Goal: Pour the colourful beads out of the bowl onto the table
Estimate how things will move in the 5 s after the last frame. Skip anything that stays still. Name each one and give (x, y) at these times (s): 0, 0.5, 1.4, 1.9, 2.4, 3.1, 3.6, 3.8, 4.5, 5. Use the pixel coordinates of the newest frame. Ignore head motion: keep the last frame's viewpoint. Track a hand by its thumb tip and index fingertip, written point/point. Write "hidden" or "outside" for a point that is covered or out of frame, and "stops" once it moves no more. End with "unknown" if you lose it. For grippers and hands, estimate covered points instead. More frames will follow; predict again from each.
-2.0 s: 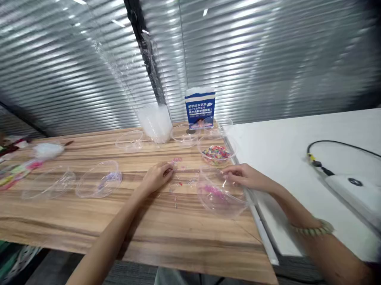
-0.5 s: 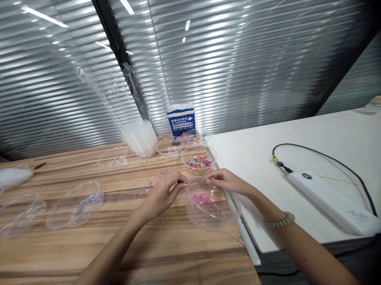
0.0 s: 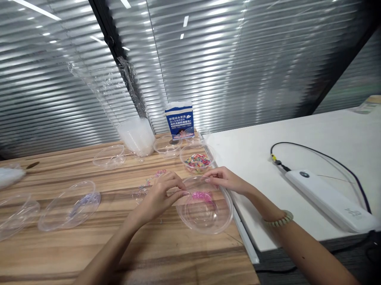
left hand: (188, 192)/(186, 194) (184, 189)/(188, 191) (171, 180)/(173, 180) (172, 182)/(174, 181) (172, 182)/(174, 181) (177, 187)/(180, 186) (178, 187)/(181, 188) stops

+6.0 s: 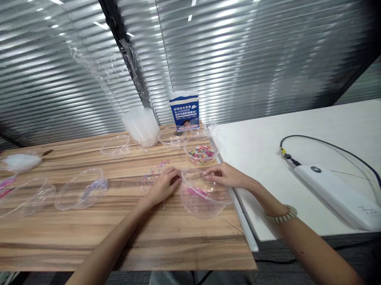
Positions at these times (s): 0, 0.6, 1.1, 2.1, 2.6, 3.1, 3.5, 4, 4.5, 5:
left hand: (181, 178)/(183, 181) (183, 180)/(183, 183) (184, 181)/(184, 184) (177, 183)/(179, 186) (178, 175)/(177, 162) (179, 174)/(182, 166) (152, 167)/(154, 167) (158, 164)/(166, 162) (163, 165)/(165, 165) (158, 166)/(162, 164)

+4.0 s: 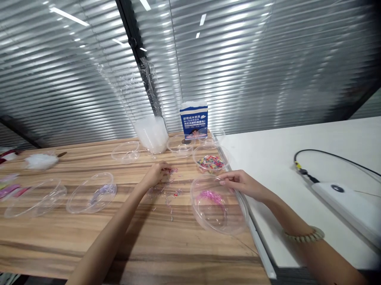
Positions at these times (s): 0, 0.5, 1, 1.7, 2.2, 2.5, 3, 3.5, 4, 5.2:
left hand: (166, 171)/(174, 170) (171, 172)/(173, 173) (166, 173)/(170, 171) (168, 172)/(169, 174) (166, 161)/(163, 164) (171, 165)/(166, 161) (194, 166)/(198, 171) (175, 169)/(180, 171) (174, 170)/(177, 172) (176, 163)/(178, 165)

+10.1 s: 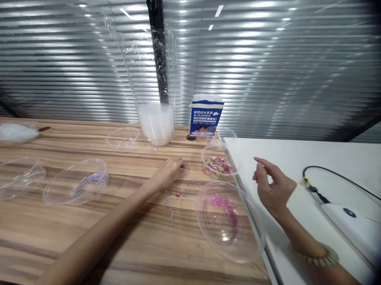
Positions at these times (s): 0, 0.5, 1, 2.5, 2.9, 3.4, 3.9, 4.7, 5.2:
clear plastic bowl with pink beads: (228, 220) (228, 220) (228, 220) (228, 220) (228, 220) (228, 220) (228, 220) (228, 220) (237, 222)
left hand: (184, 169)/(186, 172) (178, 172)/(180, 174) (176, 177)/(177, 178) (188, 180)/(189, 185) (175, 166)/(180, 167) (174, 167)/(177, 171) (211, 179)/(212, 185) (205, 177)/(202, 179) (162, 167)/(162, 169)
right hand: (261, 167)/(255, 160) (254, 176)/(246, 171) (252, 177)/(244, 172) (247, 178)/(239, 173) (249, 176)/(241, 172) (249, 176)/(240, 172) (250, 175)/(241, 171) (250, 176)/(241, 171) (238, 197)/(223, 187)

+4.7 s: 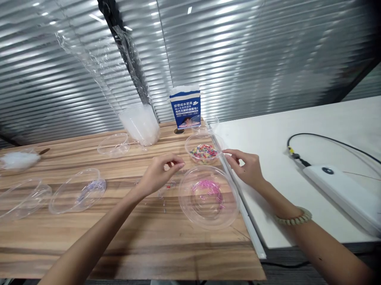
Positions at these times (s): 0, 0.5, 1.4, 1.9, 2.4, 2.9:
clear plastic bowl with pink beads: (208, 198) (216, 200) (226, 195) (224, 194) stops
left hand: (183, 166)/(183, 168) (151, 165)/(152, 166) (152, 173)/(156, 176) (158, 164)/(159, 167) (166, 162)/(169, 164) (163, 165)/(164, 167)
right hand: (228, 156)/(221, 154) (218, 178)/(206, 171) (224, 170)/(219, 165) (224, 170)/(216, 164) (222, 168)/(212, 163) (223, 169)/(213, 164)

